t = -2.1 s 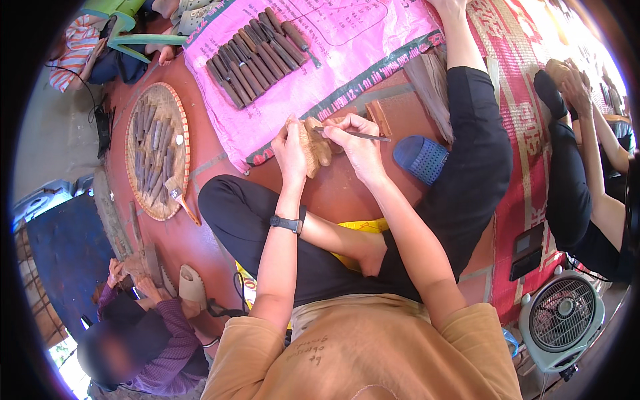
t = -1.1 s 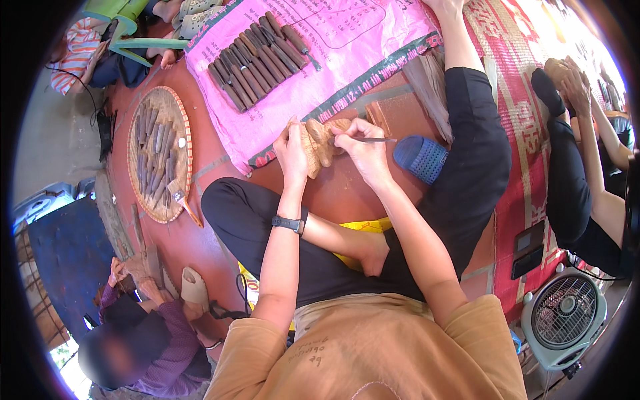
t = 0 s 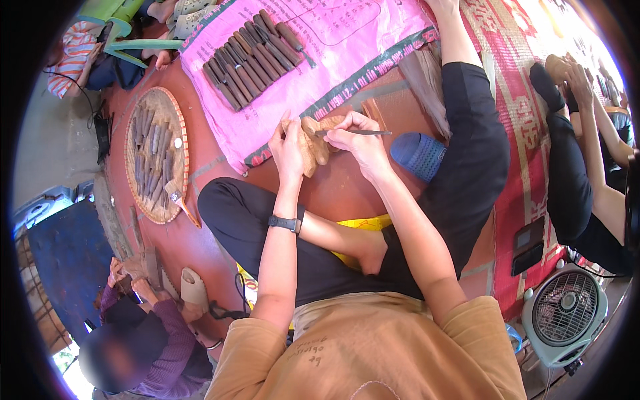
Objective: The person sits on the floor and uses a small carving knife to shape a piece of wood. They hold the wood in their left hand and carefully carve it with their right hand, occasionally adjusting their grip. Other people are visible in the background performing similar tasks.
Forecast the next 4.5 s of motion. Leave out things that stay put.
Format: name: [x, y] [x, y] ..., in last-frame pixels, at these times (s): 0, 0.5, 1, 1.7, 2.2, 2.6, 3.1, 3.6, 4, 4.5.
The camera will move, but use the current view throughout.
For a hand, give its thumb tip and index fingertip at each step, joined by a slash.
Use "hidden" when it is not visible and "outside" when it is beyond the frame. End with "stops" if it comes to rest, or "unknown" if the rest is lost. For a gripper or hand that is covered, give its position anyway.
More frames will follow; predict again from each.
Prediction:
small carving knife: [354, 132] [357, 133] [356, 132] [351, 136] [352, 145] [354, 145] [354, 139] [362, 145] stops

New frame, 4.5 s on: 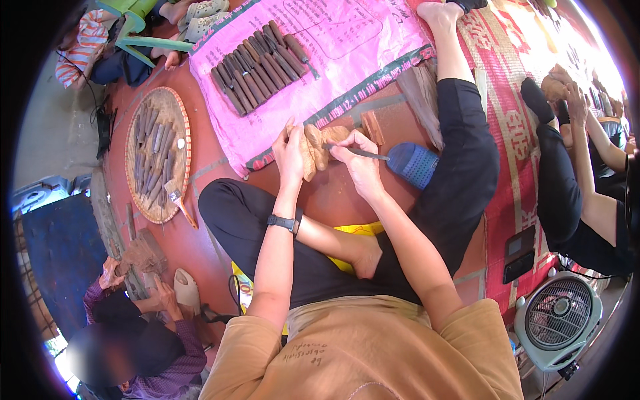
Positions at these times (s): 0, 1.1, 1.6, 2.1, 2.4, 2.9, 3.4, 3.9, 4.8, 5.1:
small carving knife: [357, 152] [337, 152] [337, 152] [341, 150] [342, 148] [343, 146] [340, 147] [343, 145] [350, 141] [350, 140]
left hand: [297, 126]/[294, 119] [294, 124]/[297, 119] [294, 124]/[295, 120] [296, 127]/[297, 123] [297, 125]/[297, 121] [298, 123]/[303, 122] [297, 125]/[301, 124] [297, 125]/[300, 122] [310, 127]/[299, 119] [313, 134]/[298, 118]
right hand: [333, 148]/[340, 149] [322, 145]/[327, 140] [321, 145]/[328, 143] [322, 142]/[326, 140] [324, 141]/[328, 140] [326, 140]/[329, 142] [325, 139]/[331, 143] [323, 139]/[330, 142] [330, 136]/[336, 138] [330, 136]/[333, 137]

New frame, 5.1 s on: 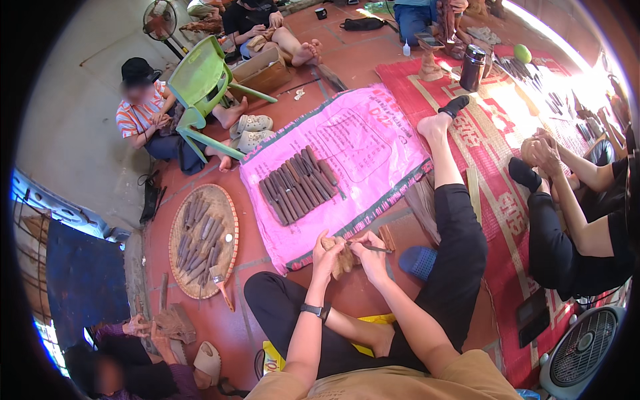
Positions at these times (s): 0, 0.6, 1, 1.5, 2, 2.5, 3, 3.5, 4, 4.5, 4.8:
left hand: [341, 243]/[329, 229] [336, 238]/[330, 231] [339, 235]/[333, 230] [338, 236]/[336, 237] [338, 237]/[337, 236] [339, 237]/[336, 232] [339, 235]/[337, 232] [339, 236]/[338, 233] [331, 234]/[333, 234] stops

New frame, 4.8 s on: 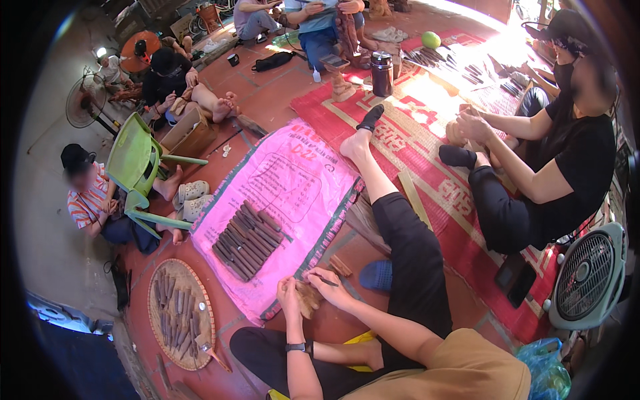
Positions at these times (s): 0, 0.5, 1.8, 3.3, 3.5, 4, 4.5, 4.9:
small carving knife: [324, 280] [323, 276] [327, 274] [327, 278] [327, 274] [328, 274] [333, 272] [326, 264]

